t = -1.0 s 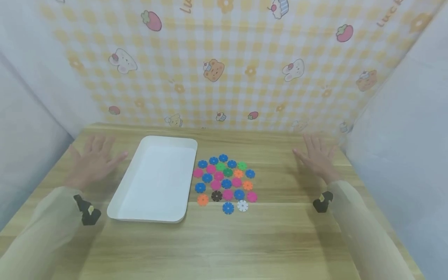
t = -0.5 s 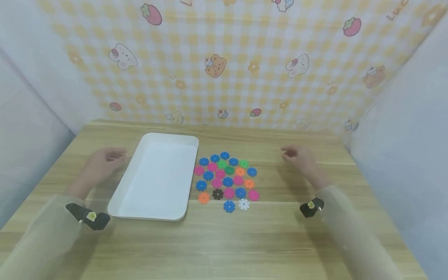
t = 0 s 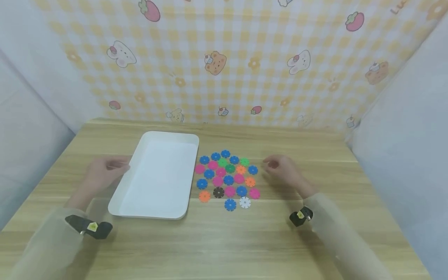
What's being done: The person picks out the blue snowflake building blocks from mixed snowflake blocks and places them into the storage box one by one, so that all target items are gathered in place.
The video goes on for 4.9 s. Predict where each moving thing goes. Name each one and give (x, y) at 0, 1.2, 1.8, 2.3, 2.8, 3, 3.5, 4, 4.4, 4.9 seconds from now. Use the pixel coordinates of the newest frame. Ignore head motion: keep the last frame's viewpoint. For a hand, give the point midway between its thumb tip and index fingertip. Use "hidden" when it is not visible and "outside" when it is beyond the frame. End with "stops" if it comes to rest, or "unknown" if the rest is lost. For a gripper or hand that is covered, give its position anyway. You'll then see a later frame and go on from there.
blue snowflake block: (253, 170) (253, 169) (253, 169) (249, 169) (223, 167) (209, 166) (179, 164) (148, 166) (135, 178) (136, 187)
right hand: (262, 166) (249, 171) (250, 170) (247, 168) (220, 166) (206, 165) (175, 162) (142, 162) (130, 175) (130, 183)

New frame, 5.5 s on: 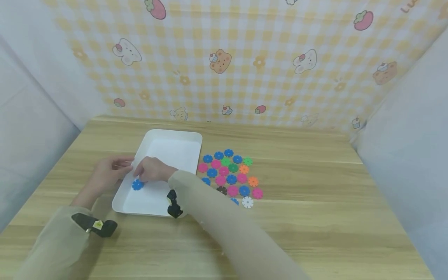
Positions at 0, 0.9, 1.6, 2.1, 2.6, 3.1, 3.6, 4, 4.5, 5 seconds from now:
blue snowflake block: (237, 159) (237, 159) (237, 159) (237, 159) (237, 160) (238, 160) (239, 158) (237, 157) (234, 154) (218, 153)
right hand: (133, 179) (153, 156) (215, 147) (234, 156) (235, 161) (235, 160) (237, 158) (236, 155) (233, 151) (216, 149)

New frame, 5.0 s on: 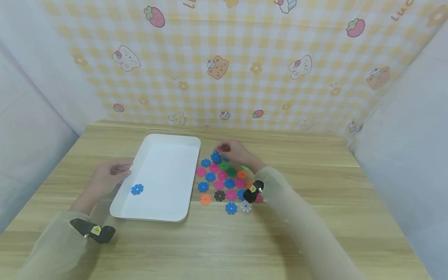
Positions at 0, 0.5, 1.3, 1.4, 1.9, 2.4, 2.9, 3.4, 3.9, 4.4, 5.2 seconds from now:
blue snowflake block: (216, 156) (187, 159) (147, 162) (144, 163) (143, 173) (143, 175) stops
right hand: (214, 153) (184, 154) (143, 157) (141, 159) (139, 168) (139, 171) (138, 170) (138, 169) (139, 161) (170, 142) (224, 149)

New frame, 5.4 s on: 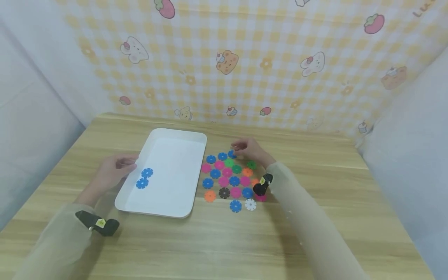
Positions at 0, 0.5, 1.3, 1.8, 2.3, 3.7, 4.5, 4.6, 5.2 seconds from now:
blue snowflake block: (232, 154) (233, 154) (233, 155) (234, 152) (233, 152) (171, 153) (155, 161) stops
right hand: (230, 150) (230, 154) (230, 155) (231, 153) (232, 149) (167, 150) (151, 156) stops

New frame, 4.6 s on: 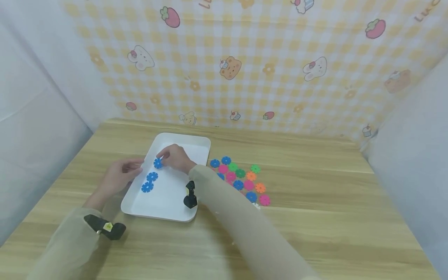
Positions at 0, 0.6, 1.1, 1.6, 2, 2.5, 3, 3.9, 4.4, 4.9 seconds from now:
right hand: (155, 160) (153, 162) (153, 162) (157, 153) (177, 146) (212, 147) (224, 155) (223, 160) (224, 159) (226, 155)

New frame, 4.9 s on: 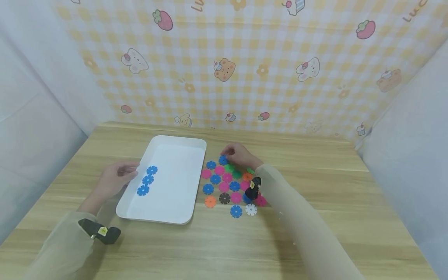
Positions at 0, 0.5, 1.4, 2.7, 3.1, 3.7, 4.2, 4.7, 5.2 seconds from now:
blue snowflake block: (223, 159) (215, 155) (173, 154) (158, 161) stops
right hand: (221, 156) (213, 151) (170, 150) (156, 157) (155, 156) (155, 155) (163, 140) (204, 150) (210, 161)

